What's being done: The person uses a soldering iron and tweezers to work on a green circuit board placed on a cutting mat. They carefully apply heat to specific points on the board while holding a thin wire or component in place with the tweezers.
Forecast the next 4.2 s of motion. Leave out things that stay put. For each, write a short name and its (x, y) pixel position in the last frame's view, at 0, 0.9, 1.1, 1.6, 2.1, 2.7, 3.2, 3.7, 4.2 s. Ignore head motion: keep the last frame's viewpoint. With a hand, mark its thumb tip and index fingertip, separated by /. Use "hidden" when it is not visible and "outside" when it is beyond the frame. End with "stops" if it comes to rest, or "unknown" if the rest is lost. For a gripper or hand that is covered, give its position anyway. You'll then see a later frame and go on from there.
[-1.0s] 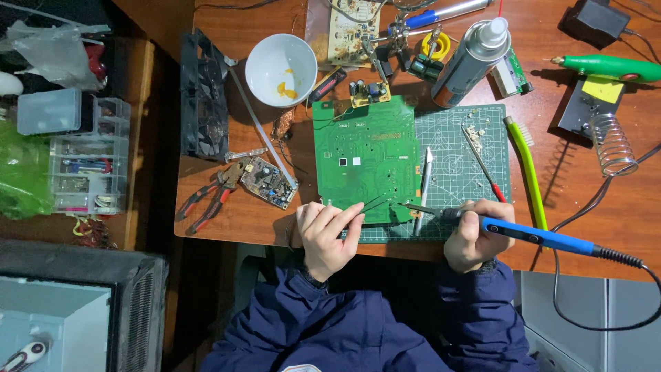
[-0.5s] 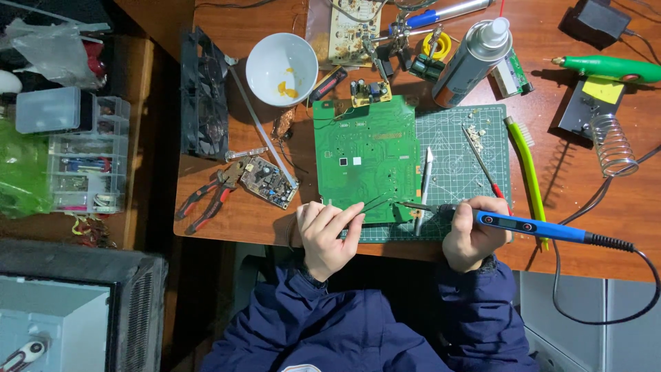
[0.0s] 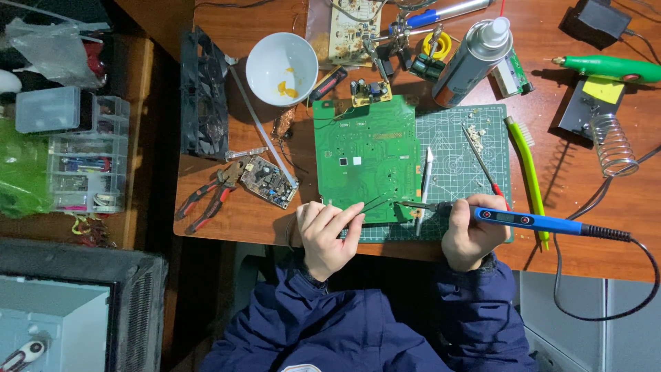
blue soldering iron: (509, 218) (512, 221) (511, 221) (509, 221) (511, 224) (513, 227) (518, 233) (507, 229) (509, 231)
right hand: (461, 196)/(466, 202) (462, 200)/(466, 208) (460, 199)/(464, 206) (458, 200)/(462, 205) (463, 203)/(466, 208) (465, 203)/(469, 208) (477, 212)/(477, 213) (460, 208)/(464, 210) (462, 208)/(465, 210)

